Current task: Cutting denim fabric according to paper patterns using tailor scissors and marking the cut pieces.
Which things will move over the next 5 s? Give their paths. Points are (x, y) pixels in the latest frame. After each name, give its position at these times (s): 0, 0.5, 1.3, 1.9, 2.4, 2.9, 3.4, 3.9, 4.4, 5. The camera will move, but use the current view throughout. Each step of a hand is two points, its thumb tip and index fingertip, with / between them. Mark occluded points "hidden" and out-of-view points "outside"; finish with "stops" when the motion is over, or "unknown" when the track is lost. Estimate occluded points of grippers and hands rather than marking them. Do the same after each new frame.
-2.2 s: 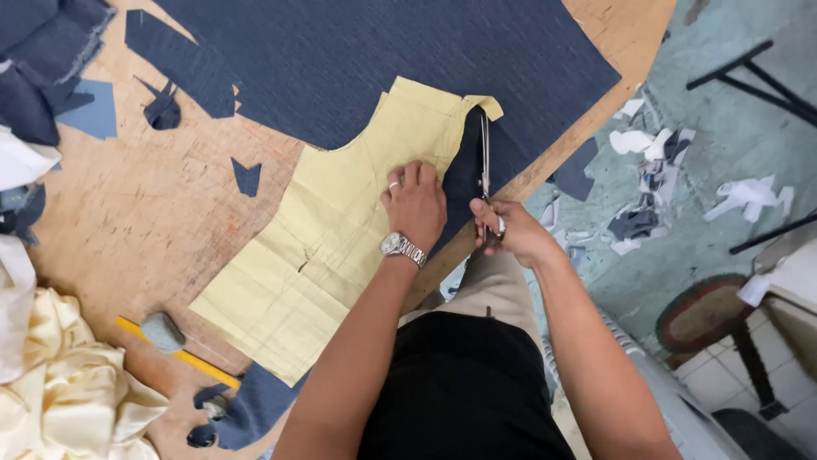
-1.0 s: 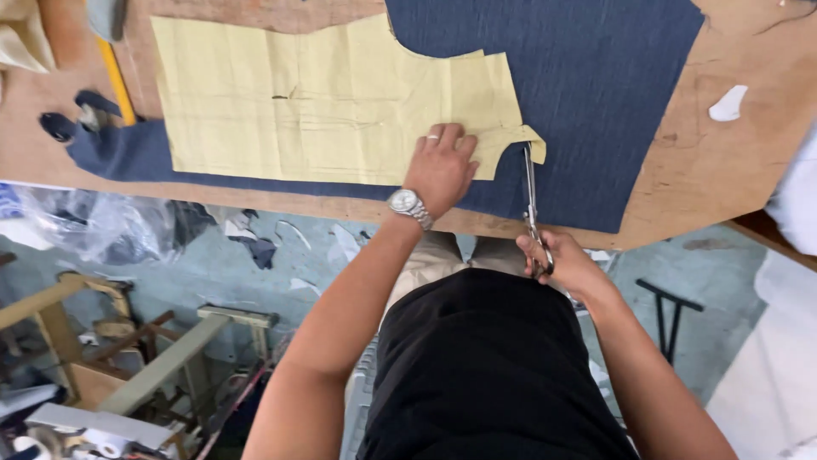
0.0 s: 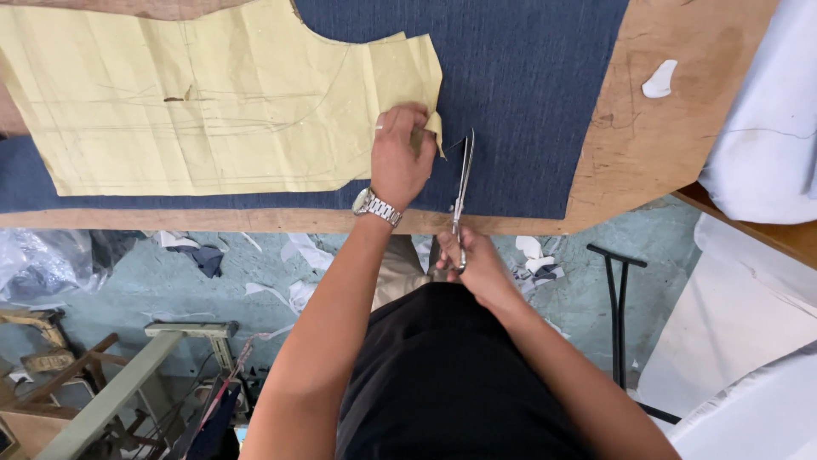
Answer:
metal tailor scissors: (458, 211) (478, 193) (480, 179) (471, 142) (458, 105) (456, 75) (465, 79) (492, 2) outside (430, 1)
right hand: (440, 227)/(442, 247) (466, 222)/(483, 237) (467, 212)/(490, 226) (463, 177)/(489, 196) (456, 148)/(483, 169) (457, 133)/(488, 155) (477, 137)/(503, 156) (545, 53)/(582, 3) (538, 36)/outside (497, 46)/outside

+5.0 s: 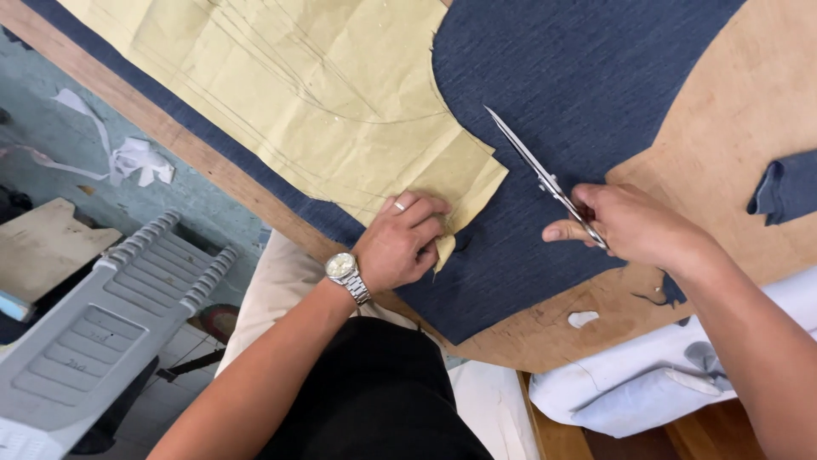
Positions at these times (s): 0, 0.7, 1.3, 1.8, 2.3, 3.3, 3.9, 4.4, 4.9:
metal tailor scissors: (549, 183) (524, 160) (514, 146) (538, 171) (528, 301) (558, 263) (561, 271) stops
yellow paper pattern: (281, 57) (281, 57) (281, 57) (281, 57) (281, 57) (290, 31) (280, 22) (285, 18) (292, 14)
large dark denim sheet: (568, 77) (568, 77) (568, 77) (568, 77) (562, 184) hidden hidden hidden hidden
bodice-shaped denim panel: hidden hidden hidden hidden (316, 205) (274, 165) (226, 108) (231, 118) (257, 131)
left hand: (431, 238)/(438, 236) (404, 63)/(424, 11) (396, 12)/outside (354, 49)/(394, 17) (558, 182)/(648, 98) outside outside outside outside
right hand: (543, 236)/(596, 229) (514, 215)/(565, 216) (502, 207)/(557, 205) (511, 228)/(551, 230) (484, 293)/(518, 284) (517, 274)/(509, 289) (372, 206)/(407, 198) (330, 172)/(385, 166) (322, 168)/(381, 160)

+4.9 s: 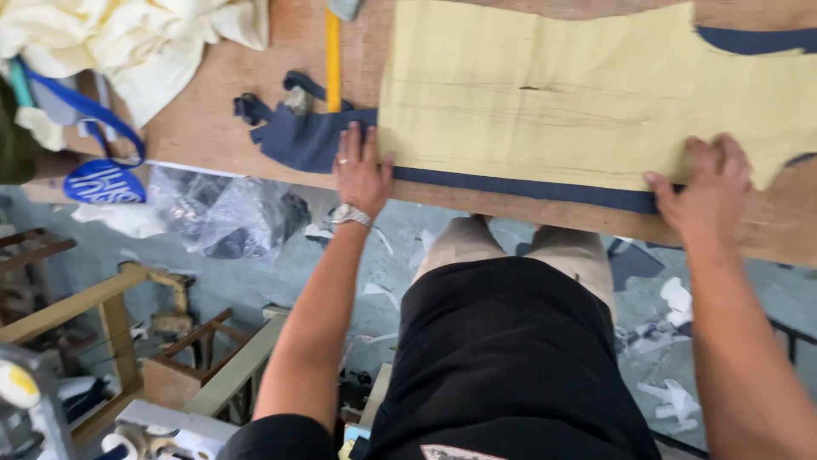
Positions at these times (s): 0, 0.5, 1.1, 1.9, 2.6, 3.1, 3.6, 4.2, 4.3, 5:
metal tailor scissors: outside outside outside outside hidden hidden hidden (374, 223) (372, 218) (370, 210)
small rectangular denim offcut: (304, 141) (304, 141) (304, 141) (304, 141) (304, 141) (304, 141) (304, 141) (316, 134) stops
left hand: (393, 157)/(373, 127) (626, 180)/(632, 145) (639, 164)/(633, 114) (569, 171)/(549, 129) (479, 159)/(444, 136) (421, 234)/(388, 223) (366, 172)/(356, 141) (348, 174)/(351, 168) stops
right hand: (651, 174)/(693, 139) outside (800, 134)/outside (784, 138)/outside (796, 128)/outside unknown

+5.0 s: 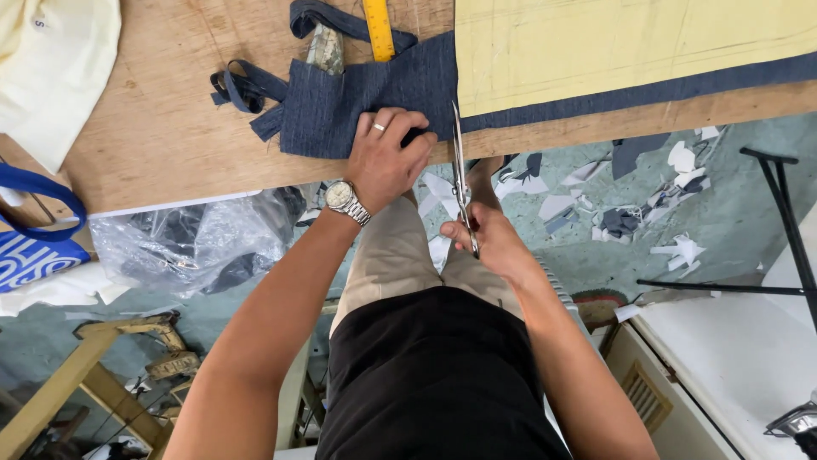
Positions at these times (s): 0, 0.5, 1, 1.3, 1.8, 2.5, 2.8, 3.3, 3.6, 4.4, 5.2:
metal tailor scissors: (461, 187) (461, 167) (456, 128) (634, 184) outside outside stops
small rectangular denim offcut: (364, 100) (362, 100) (365, 97) outside outside outside outside outside outside outside outside
left hand: (431, 142)/(429, 142) (430, 143)/(427, 144) (343, 108)/(346, 103) outside outside outside outside outside outside outside outside
right hand: (439, 225)/(457, 232) (442, 192)/(456, 204) (441, 168)/(457, 189) (607, 212)/(604, 214) outside outside outside outside outside outside outside

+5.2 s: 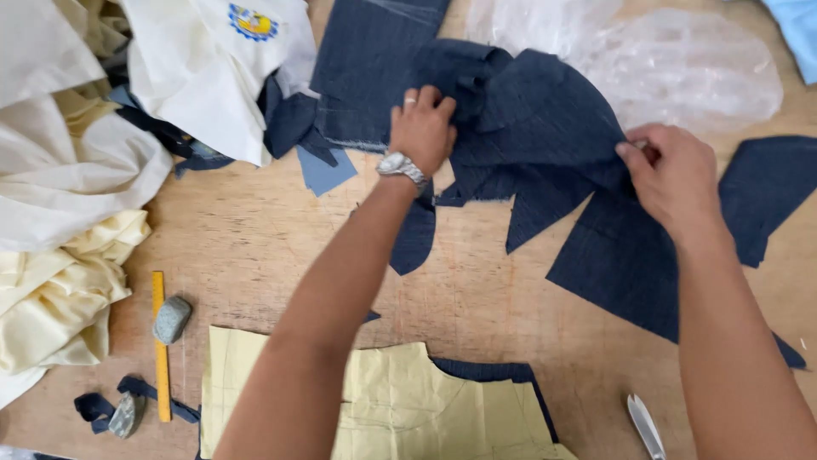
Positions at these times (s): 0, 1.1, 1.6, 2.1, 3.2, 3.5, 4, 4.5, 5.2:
large dark denim sheet: (536, 121) (742, 357) (601, 259) (523, 288) (503, 280) (513, 290) (533, 303) (526, 306) (545, 325)
left hand: (450, 127)/(449, 110) (405, 312)/(417, 254) (281, 254)/(277, 224) (295, 283)/(308, 269) (293, 267)/(275, 284) (286, 272)/(249, 295) (337, 267)/(295, 238) (561, 421)/(577, 413) (364, 232)/(364, 234)

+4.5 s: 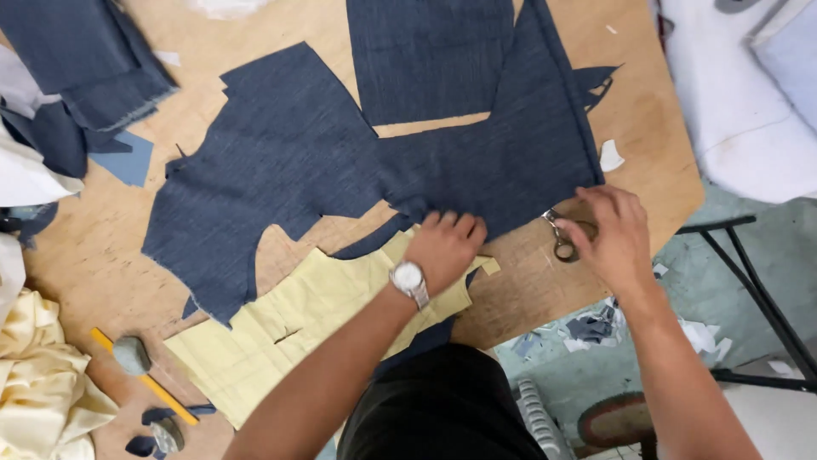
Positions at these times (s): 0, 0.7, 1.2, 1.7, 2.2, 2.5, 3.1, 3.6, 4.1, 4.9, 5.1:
large dark denim sheet: (370, 166) (383, 171) (393, 63) (421, 10) (269, 69) (319, 121) (303, 139) (351, 115) (335, 16) (440, 24) (440, 24)
white tailor's chalk: (610, 157) (610, 157) (610, 157) (610, 157) (606, 154) (576, 222) (576, 215) (574, 210) (564, 208) (546, 204) (546, 204)
left hand: (473, 241)/(481, 226) (219, 193)/(222, 195) (220, 93)/(197, 82) (357, 9)/(340, 9) (65, 132)/(71, 150) (61, 196)/(61, 206) (104, 186)/(101, 189) (265, 85)/(251, 71) outside (384, 177)/(360, 133) (303, 295)/(283, 276)
right hand: (559, 222)/(579, 190) (551, 140)/(561, 139) (541, 125)/(551, 127) outside (575, 155)/(609, 125) (578, 190)/(619, 170) (576, 212)/(593, 208) (572, 202)/(588, 199) (542, 117)/(564, 112) unknown

